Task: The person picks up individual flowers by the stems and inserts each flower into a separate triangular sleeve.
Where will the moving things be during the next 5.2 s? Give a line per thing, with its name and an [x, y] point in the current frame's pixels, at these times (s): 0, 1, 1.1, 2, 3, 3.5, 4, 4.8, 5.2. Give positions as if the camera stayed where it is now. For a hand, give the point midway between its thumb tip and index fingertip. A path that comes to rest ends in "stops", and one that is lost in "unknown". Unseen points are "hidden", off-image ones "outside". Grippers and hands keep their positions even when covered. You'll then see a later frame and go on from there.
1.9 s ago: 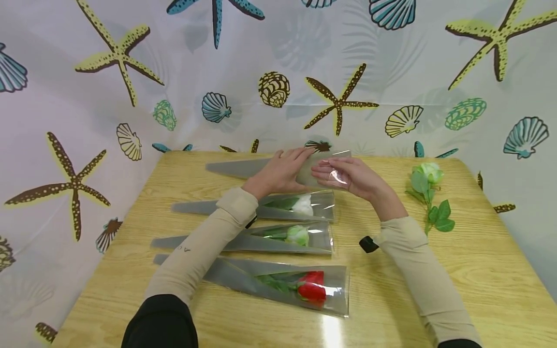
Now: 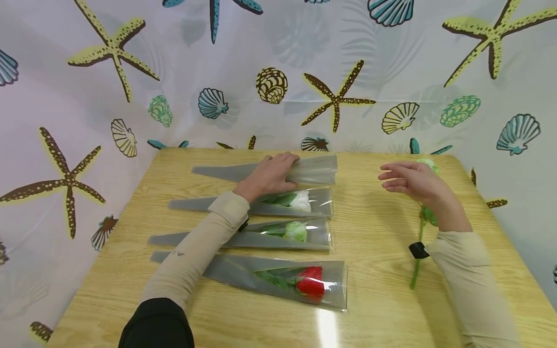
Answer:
clear and gray triangular flower sleeve: [273, 171] [272, 171] [271, 170] [272, 172] [272, 175] [273, 174] [280, 173] [287, 172] [287, 171]
pale green rose with leafy stem: [424, 210] hidden hidden hidden [456, 129] [462, 121] [451, 121] [400, 135] [374, 146]
left hand: [300, 172] [298, 171] [298, 171] [299, 174] [301, 176] [301, 174] [307, 173] [314, 170] [314, 169]

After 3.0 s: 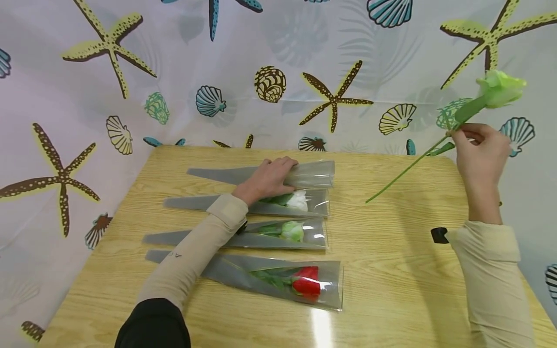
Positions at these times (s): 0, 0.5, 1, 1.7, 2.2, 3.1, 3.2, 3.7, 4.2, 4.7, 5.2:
clear and gray triangular flower sleeve: [270, 174] [270, 173] [277, 172] [284, 171] [284, 170] [281, 171] stops
pale green rose with leafy stem: [453, 130] [459, 123] [448, 123] [398, 136] [372, 147] [364, 153] [361, 154] [350, 160] [343, 164] [336, 165] [333, 163]
left hand: [298, 176] [298, 174] [305, 173] [311, 170] [312, 169] [308, 169] stops
right hand: [450, 131] [464, 115] [446, 121] [398, 134] [377, 148] [369, 148] [368, 148] [360, 156] [354, 168] [358, 163] [379, 151]

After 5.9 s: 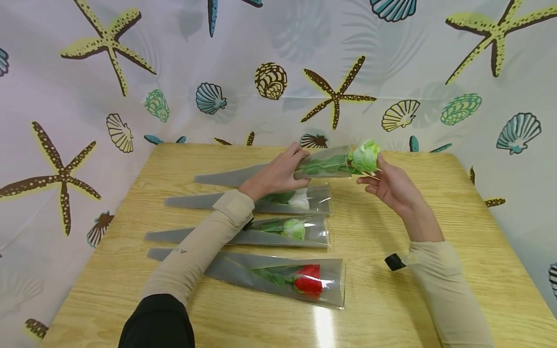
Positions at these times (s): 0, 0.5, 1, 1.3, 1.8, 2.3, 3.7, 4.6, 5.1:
pale green rose with leafy stem: [325, 166] [321, 167] [316, 169] [313, 169] [309, 170] [305, 171] [296, 172] [292, 167] [283, 165]
right hand: [366, 159] [363, 162] [362, 164] [360, 165] [353, 168] [349, 168] [333, 177] [335, 170] [337, 178]

